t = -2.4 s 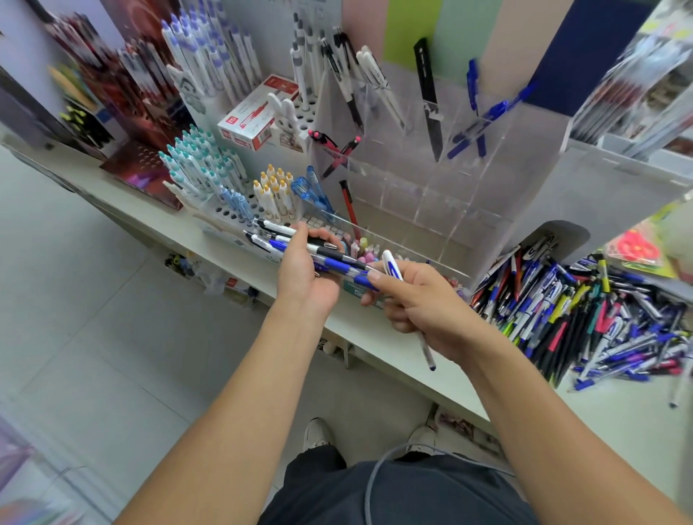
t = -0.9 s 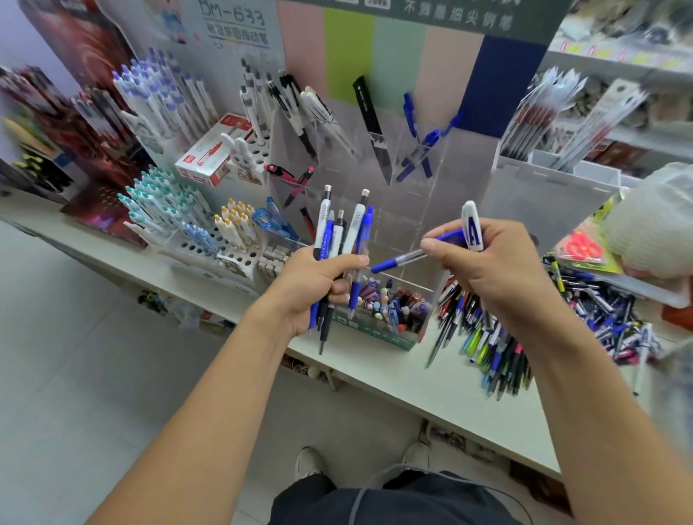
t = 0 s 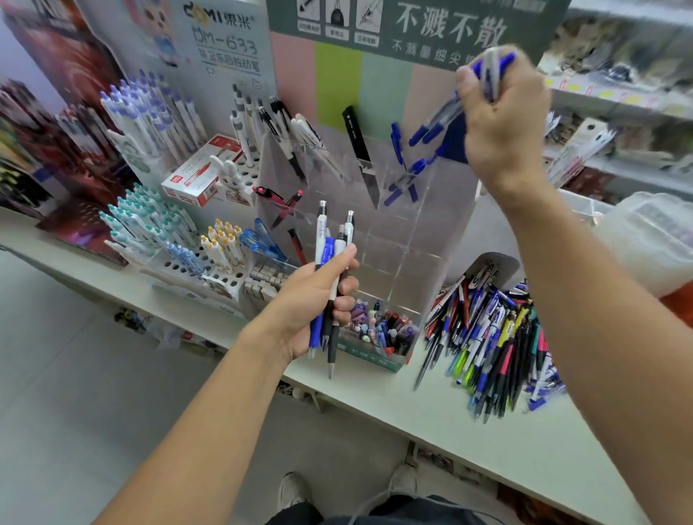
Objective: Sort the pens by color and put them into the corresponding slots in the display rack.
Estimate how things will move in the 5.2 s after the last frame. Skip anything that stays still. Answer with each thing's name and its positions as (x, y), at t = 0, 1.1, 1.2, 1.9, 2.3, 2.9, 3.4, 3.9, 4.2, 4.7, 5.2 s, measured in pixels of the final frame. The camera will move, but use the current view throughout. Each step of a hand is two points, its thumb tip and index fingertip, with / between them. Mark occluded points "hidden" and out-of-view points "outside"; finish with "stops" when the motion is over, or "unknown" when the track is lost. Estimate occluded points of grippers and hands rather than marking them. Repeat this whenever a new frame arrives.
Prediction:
white pen with blue clip: (491, 78) (401, 249) (399, 253) (406, 227) (389, 245) (473, 222) (465, 278) (416, 236) (537, 155) (459, 112) (440, 109)
bunch of black-and-white pens: (334, 279) (355, 302) (354, 304) (346, 315) (343, 322) (316, 301) (317, 256) (345, 238) (316, 239) (328, 265) (331, 254)
first pair of blue pens: (449, 110) (407, 166) stops
second pair of blue pens: (322, 292) (347, 324) (347, 324) (361, 295) (363, 307) (395, 232) (402, 263) (399, 277) (477, 146) (427, 145) (418, 149)
left hand: (357, 249)/(355, 268) (386, 320)/(387, 287) (389, 312)/(388, 292) (383, 329)/(381, 300) (382, 346)/(373, 326) (352, 298)/(350, 294) (353, 250)/(358, 250) (389, 231)/(375, 250) (343, 213)/(343, 230) (352, 244)/(349, 251) (359, 232)/(355, 237)
right hand: (468, 66)/(466, 87) (365, 277)/(362, 276) (366, 275)/(367, 285) (379, 241)/(373, 263) (366, 280)/(355, 283) (433, 202)/(421, 208) (430, 257)/(418, 260) (385, 268)/(390, 267) (489, 126)/(491, 136) (431, 127)/(437, 131) (416, 138)/(448, 143)

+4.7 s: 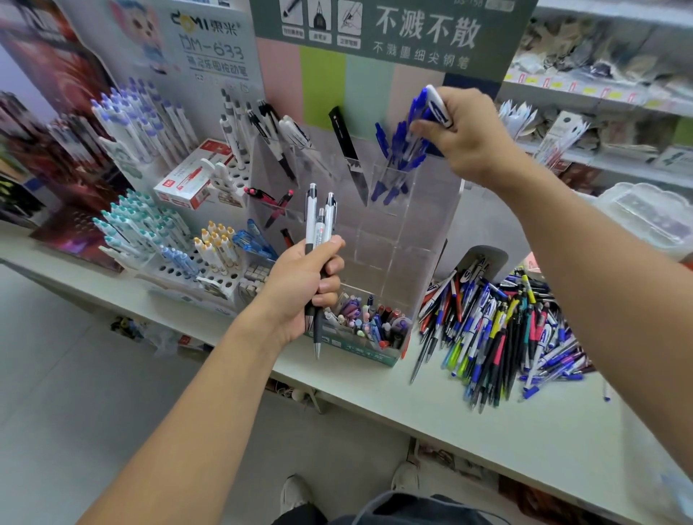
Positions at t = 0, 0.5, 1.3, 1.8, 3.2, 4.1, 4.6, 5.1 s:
white pen with blue clip: (440, 108) (421, 107) (401, 150) (381, 249) (328, 77) (302, 139) stops
bunch of black-and-white pens: (318, 260) (321, 250) (318, 262) (321, 289) (252, 269) (296, 271) (283, 224) (272, 220)
second pair of blue pens: (409, 141) (401, 145) (386, 158) stops
left hand: (341, 239)/(339, 246) (348, 226)/(344, 232) (339, 256)/(345, 250) (345, 280)/(350, 281) (264, 244)/(258, 212) (327, 247)/(318, 255) (279, 188)/(292, 202) (268, 176)/(275, 193)
right hand: (414, 124)/(420, 128) (400, 135)/(430, 138) (365, 147)/(386, 180) (340, 225)/(326, 217) (304, 50)/(314, 55) (331, 168)/(316, 155) (298, 261)/(322, 246) (337, 198)/(311, 219)

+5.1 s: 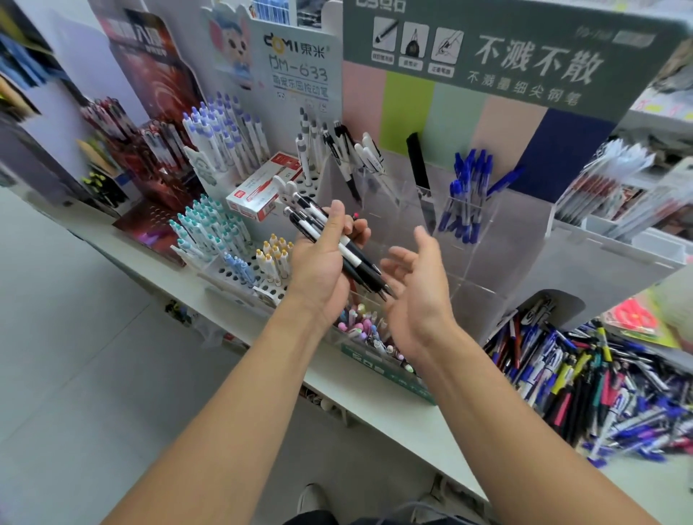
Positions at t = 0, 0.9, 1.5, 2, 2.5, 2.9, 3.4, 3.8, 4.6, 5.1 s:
bunch of black-and-white pens: (337, 245) (356, 188) (342, 145) (345, 161) (345, 161) (345, 161) (345, 161) (345, 161) (345, 161) hidden
pink-and-black pen: hidden hidden (340, 228) (350, 217) (334, 215) (323, 215) stops
left hand: (341, 204)/(347, 223) (366, 223)/(365, 217) (311, 241)/(311, 236) (354, 247)/(351, 220) (345, 242)/(344, 228) (505, 371)/(501, 372) (494, 380)/(492, 357) (467, 383)/(473, 345) (457, 402)/(464, 399) (448, 434)/(451, 402)
right hand: (409, 232)/(377, 249) (338, 163)/(358, 175) (324, 125)/(334, 118) (346, 130)/(362, 134) (414, 215)/(415, 222) (560, 372)/(558, 378) (502, 347)/(491, 316) (478, 337)/(476, 305) (478, 343)/(471, 331) (487, 350)/(482, 323)

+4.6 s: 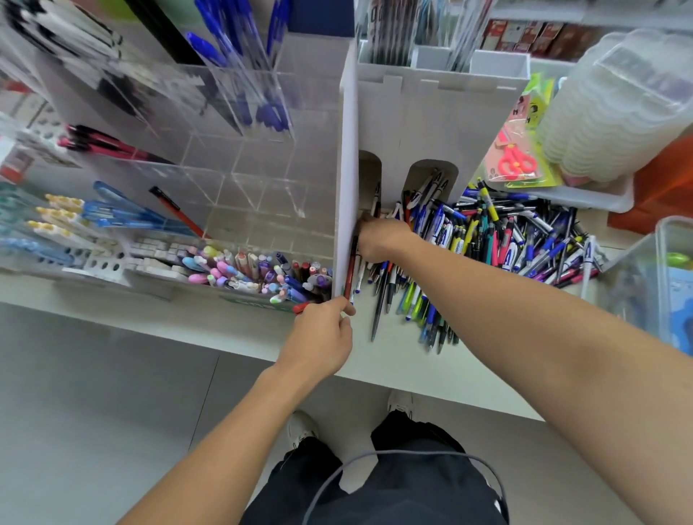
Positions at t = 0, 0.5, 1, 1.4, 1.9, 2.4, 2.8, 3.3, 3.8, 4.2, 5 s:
bunch of mixed-color pens: (372, 261) (372, 261) (372, 261) (401, 251) (415, 240) (425, 232) (426, 238) (418, 256) (429, 261) (425, 268) (436, 281)
yellow-and-black pen: hidden hidden hidden hidden hidden hidden hidden hidden hidden (415, 243) (405, 260)
left hand: (342, 315)/(352, 309) (345, 347)/(347, 315) (379, 323)/(351, 285) (382, 309)/(356, 275) (382, 280)/(364, 246) (395, 247)/(360, 234) (395, 252)/(369, 241) (392, 275)/(369, 248) (398, 261)/(389, 259) (389, 268)/(383, 264) (403, 294)/(403, 280)
right hand: (370, 244)/(365, 234) (379, 248)/(372, 221) (411, 223)/(412, 208) (396, 226)/(405, 200) (419, 254)/(414, 230) (463, 279)/(446, 265) (439, 263)/(428, 245) (406, 240)/(402, 211) (441, 276)/(434, 250) (439, 276)/(430, 261) (415, 195)/(433, 182)

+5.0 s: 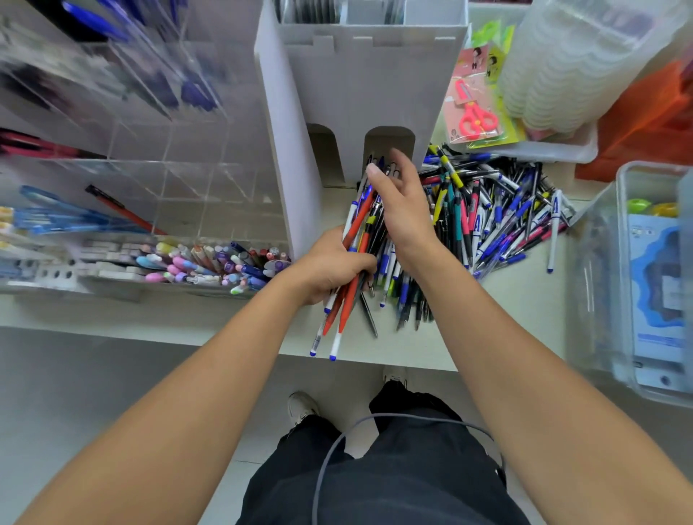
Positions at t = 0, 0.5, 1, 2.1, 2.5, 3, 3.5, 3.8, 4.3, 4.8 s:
bunch of mixed-color pens: (351, 260) (331, 264) (390, 233) (374, 238) (357, 272) (239, 299) (155, 306) (109, 302) (39, 270) (9, 263)
white pen with blue clip: hidden hidden hidden hidden hidden hidden hidden (110, 199) (155, 176) (93, 223)
white pen with blue clip: hidden hidden hidden hidden hidden (281, 254) (185, 253) (156, 226) (206, 199) (215, 281)
yellow-and-black pen: (366, 236) (345, 230) (409, 202) (376, 208) (361, 239) (226, 260) (122, 267) (67, 272) outside hidden
blue pen with clear barrel: hidden hidden hidden (362, 198) (347, 223) (203, 242) (97, 263) (41, 258) outside outside
left hand: (368, 270)/(366, 256) (364, 271)/(367, 252) (417, 245)/(418, 239) (396, 253)/(396, 244) (389, 298)/(399, 273) (262, 323)/(304, 279) (155, 345)/(225, 284) (103, 352)/(173, 299) (73, 241)/(95, 234) (44, 225)/(34, 239)
right hand: (366, 167)/(388, 150) (343, 173)/(330, 166) (398, 149)/(393, 158) (462, 167)/(439, 159) (385, 168)/(355, 179) (248, 185)/(256, 199) (154, 185)/(174, 225) (114, 188)/(133, 202) (179, 136)/(158, 145) (160, 237)/(156, 241)

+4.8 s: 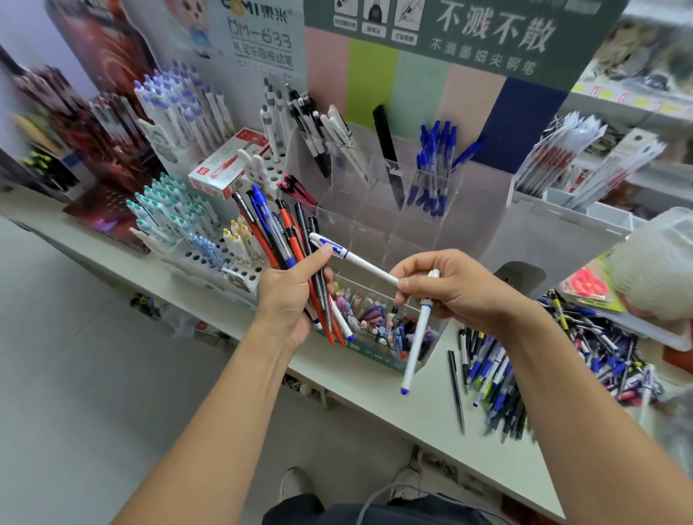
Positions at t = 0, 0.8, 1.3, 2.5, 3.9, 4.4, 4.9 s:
bunch of mixed-color pens: (300, 265) (300, 296) (291, 276) (316, 289) (263, 335) (311, 326) (383, 330)
white pen with blue clip: (355, 260) (407, 72) (358, 54) (353, 135) stops
white pen with blue clip: (419, 330) (388, 115) (361, 107) (344, 142) stops
yellow-and-black pen: hidden hidden hidden (324, 251) (337, 205) (330, 212) (330, 212)
blue pen with clear barrel: (274, 227) (290, 258) (278, 236) (312, 243) (247, 293) (311, 284) (390, 288)
left hand: (332, 251)/(325, 257) (334, 292)/(329, 286) (326, 270)/(318, 264) (346, 316)/(353, 299) (294, 320)/(292, 316) (347, 333)/(347, 320) (417, 350)/(415, 328)
right hand: (399, 286)/(392, 287) (410, 58)/outside (355, 64)/(342, 20) (338, 228)/(331, 229) (328, 180)/(330, 175) (322, 276)/(328, 284) (397, 303)/(389, 294)

